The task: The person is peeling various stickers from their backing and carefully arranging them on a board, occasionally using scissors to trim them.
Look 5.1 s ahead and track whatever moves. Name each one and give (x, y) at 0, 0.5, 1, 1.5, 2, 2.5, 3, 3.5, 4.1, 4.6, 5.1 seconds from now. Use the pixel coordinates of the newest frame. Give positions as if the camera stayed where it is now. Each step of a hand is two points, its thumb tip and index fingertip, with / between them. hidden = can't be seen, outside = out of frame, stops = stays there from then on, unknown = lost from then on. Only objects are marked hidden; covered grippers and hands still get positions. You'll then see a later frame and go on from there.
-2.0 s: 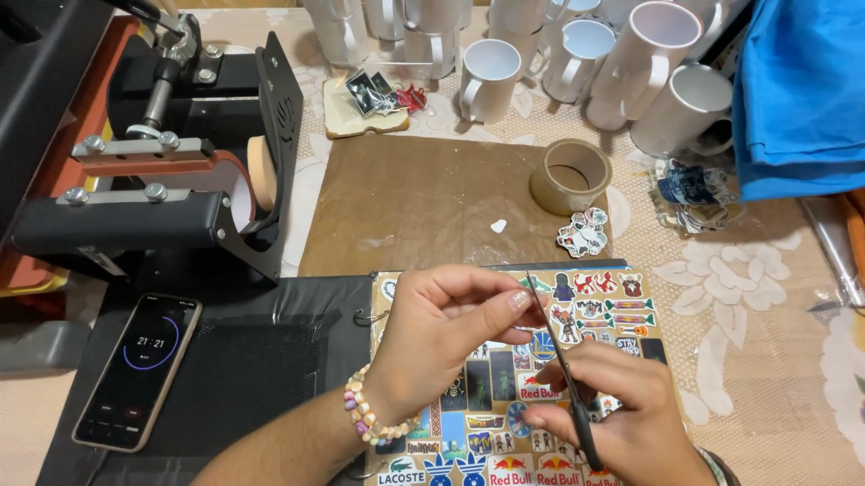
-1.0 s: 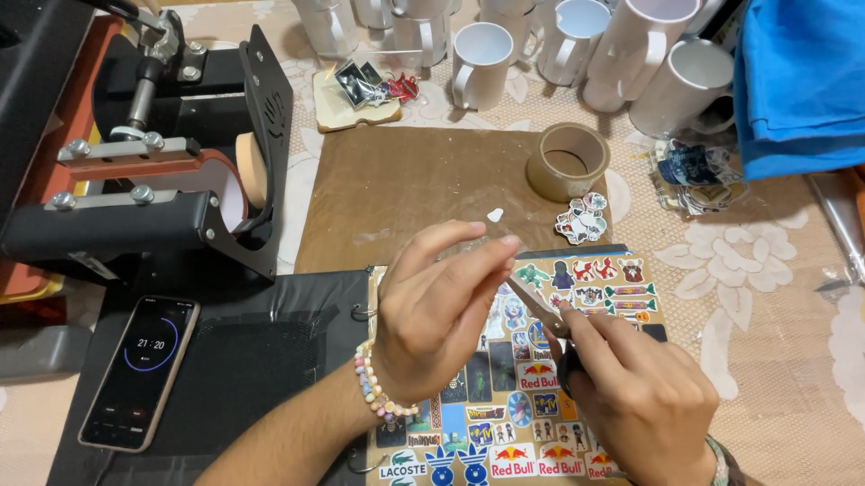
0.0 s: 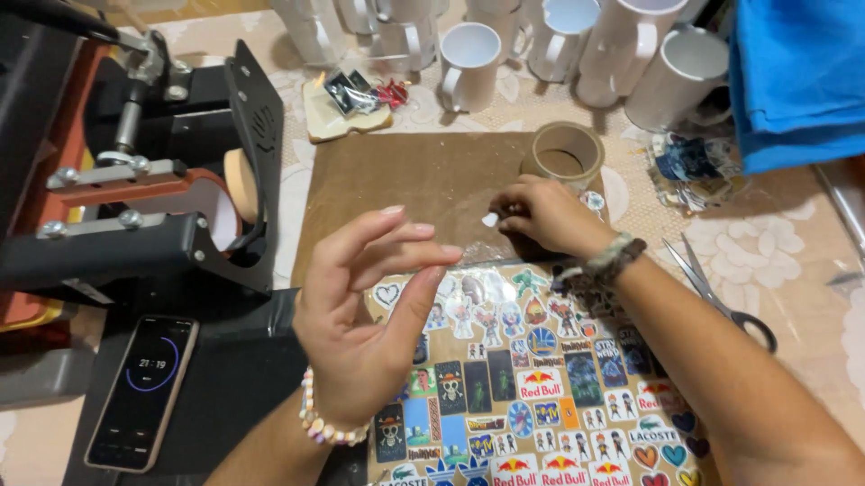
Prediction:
small irregular white-backed sticker: (491, 219) (480, 220) (482, 278) (484, 287) (526, 279) (538, 293) (543, 288) (535, 268) (497, 269) (484, 271) (463, 330)
left hand: (435, 267)/(394, 218) (440, 270)/(369, 208) (474, 268)/(404, 170) (472, 275)/(392, 175) (472, 350)/(474, 334) (508, 389)/(508, 368) (501, 351)/(485, 338) (493, 321)/(401, 232) (483, 273)/(407, 180) (476, 266)/(396, 168) (463, 329)/(390, 199)
right hand: (496, 228)/(493, 209) (486, 222)/(486, 214) (507, 281)/(492, 235) (492, 308)/(502, 285) (525, 289)/(547, 272) (536, 299)/(553, 283) (537, 299)/(557, 285) (536, 291)/(543, 259) (523, 273)/(505, 264) (500, 284)/(499, 281) (507, 320)/(505, 307)

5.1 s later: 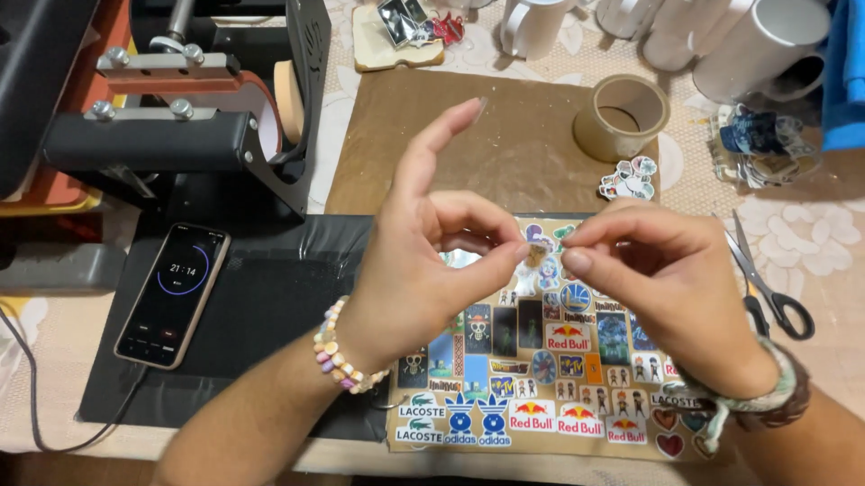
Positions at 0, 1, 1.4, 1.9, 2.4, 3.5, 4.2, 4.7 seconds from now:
small irregular white-backed sticker: (537, 252) (668, 235) (626, 247) (529, 259) (540, 251) (503, 277) (479, 285) (479, 287)
left hand: (530, 256)/(471, 109) (474, 251)/(454, 166) (439, 300)/(426, 206) (435, 343)/(423, 220) stops
right hand: (566, 261)/(566, 247) (685, 241)/(677, 239) (636, 249)/(626, 250) (537, 257)/(536, 264) (541, 255)/(543, 256) (499, 284)/(498, 297) (472, 279)/(475, 292) (478, 278)/(486, 293)

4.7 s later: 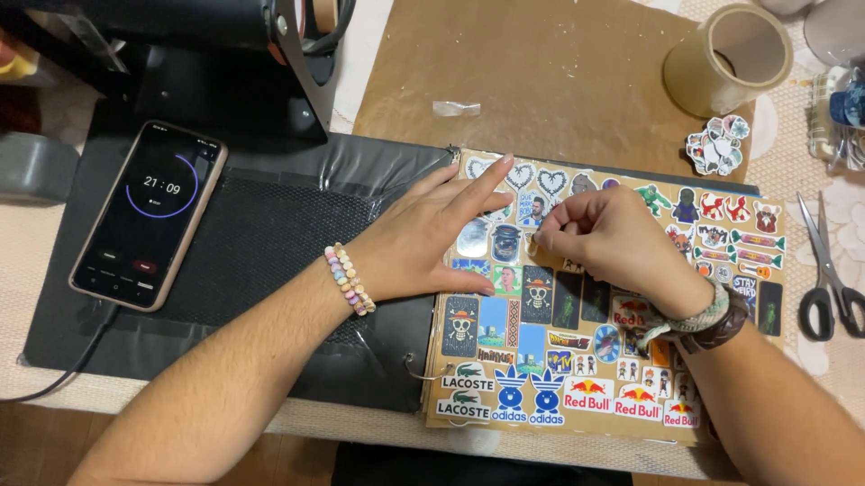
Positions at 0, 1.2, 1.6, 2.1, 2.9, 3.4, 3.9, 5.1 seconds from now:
black-handled scissors: (824, 266) (824, 266) (817, 274) (778, 378) (856, 282) (857, 258) (835, 370) (724, 313)
left hand: (493, 306)/(508, 157) (471, 168)/(470, 156) (512, 189)/(518, 166) (698, 256)/(716, 241) (841, 310)/(845, 295) (799, 306)/(813, 294) (793, 281)/(782, 274) (757, 278)/(758, 245)
right hand: (542, 234)/(551, 254) (843, 231)/(862, 224) (816, 320)/(838, 274) (735, 422)/(772, 345) (772, 312)/(839, 304) (769, 303)/(823, 288) (820, 435)/(796, 380) (697, 342)/(722, 333)

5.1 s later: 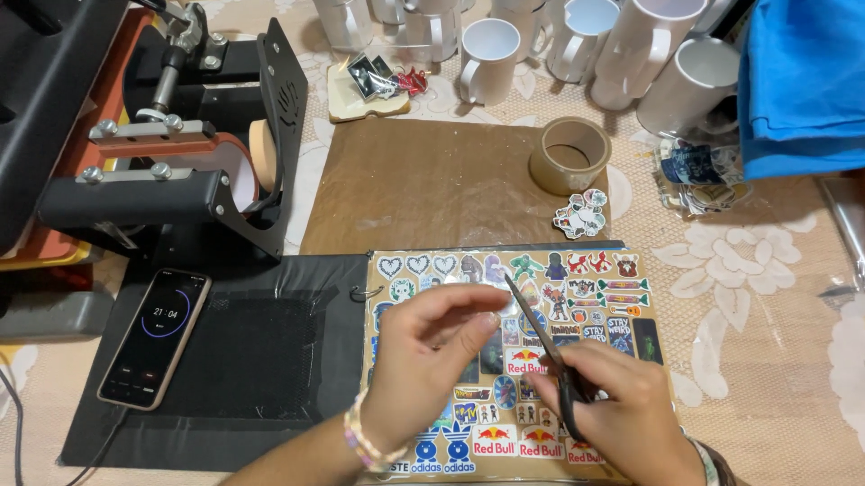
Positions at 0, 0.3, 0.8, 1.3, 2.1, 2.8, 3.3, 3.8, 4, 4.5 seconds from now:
black-handled scissors: (551, 351) (549, 345) (695, 315) hidden hidden hidden (700, 300) stops
small round green logo sticker: hidden hidden hidden hidden (603, 203) (602, 214) (530, 312) (535, 307) (538, 309) (547, 289)
left hand: (498, 322)/(504, 299) (494, 309)/(514, 286) (463, 313)/(456, 277) (428, 301)/(423, 270) (422, 293)/(410, 263) (434, 306)/(412, 256) (511, 308)/(477, 222) (519, 306)/(468, 205) (521, 306)/(468, 205) (518, 307)/(475, 259)
right hand: (529, 377)/(544, 367) (580, 376)/(560, 345) (695, 352)/(708, 305) (586, 229)/(586, 215) (608, 210)/(607, 198) (605, 217)/(606, 210) (549, 330)/(543, 315) (527, 329)/(539, 287) (533, 332)/(542, 287) (533, 309)/(558, 278)

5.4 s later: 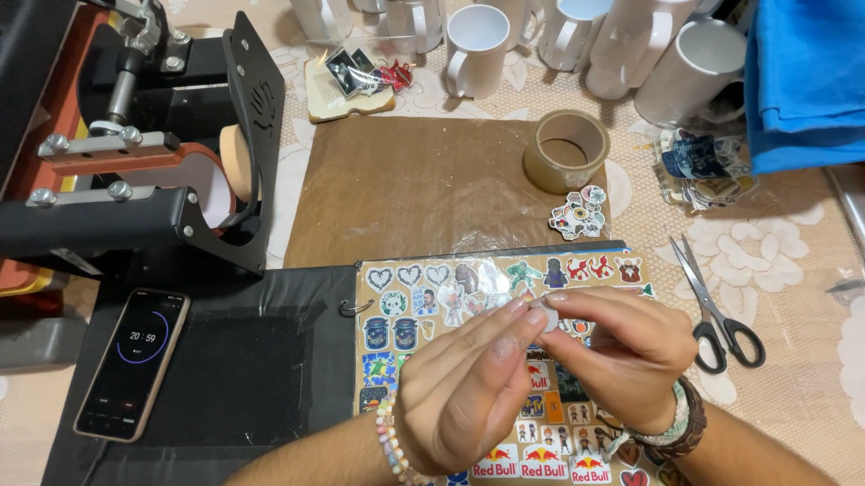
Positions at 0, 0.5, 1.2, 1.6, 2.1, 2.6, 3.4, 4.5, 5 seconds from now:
small round green logo sticker: (547, 317) (549, 314) (511, 285) (512, 291) (453, 329) (437, 331) hidden (427, 310) (468, 302)
left hand: (523, 343)/(506, 337) (516, 335)/(467, 285) (501, 297)/(440, 207) (503, 303)/(458, 215) (418, 330)/(408, 245) (419, 350)/(425, 284) (411, 335)/(437, 306) (417, 337)/(406, 269) (412, 327)/(390, 274)
right hand: (535, 326)/(556, 301) (533, 329)/(557, 300) (541, 292)/(536, 279) (525, 296)/(527, 299) (465, 328)/(466, 343) (454, 332)/(460, 345) (453, 338)/(459, 347) (452, 310)/(451, 317) (492, 308)/(488, 317)

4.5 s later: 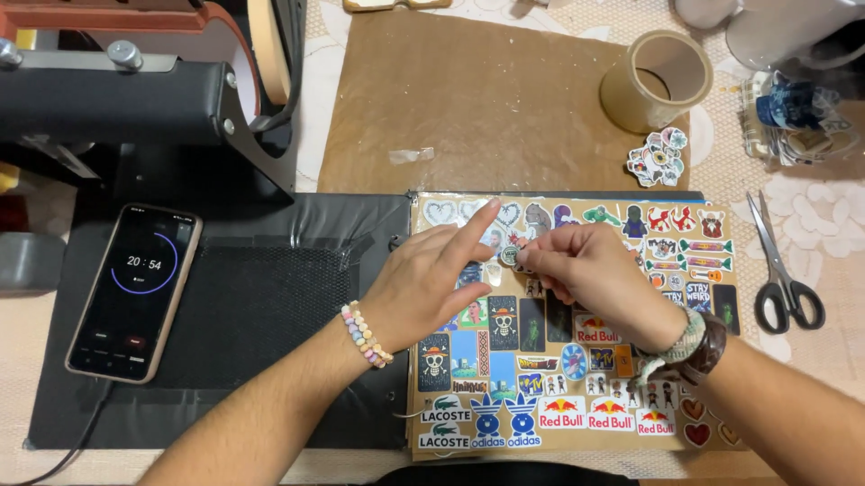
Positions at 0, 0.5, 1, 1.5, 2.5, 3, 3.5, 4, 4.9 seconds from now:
small round green logo sticker: (511, 255) (572, 250) (543, 267) (511, 282) (541, 288) (541, 288) (541, 288) hidden hidden
left hand: (486, 285)/(494, 206) (483, 274)/(484, 210) (488, 296)/(497, 220) (485, 304)/(506, 227) (487, 291)/(547, 259) (558, 293)/(572, 252) (615, 366)/(634, 334) (624, 354)/(642, 329) (625, 296)/(613, 231)
right hand: (529, 257)/(523, 265) (582, 258)/(575, 267) (548, 267)/(552, 286) (518, 283)/(522, 300) (678, 264)/(678, 276) (702, 311)/(706, 297) (686, 382)/(653, 348) (676, 360)/(649, 334) (709, 319)/(702, 300)

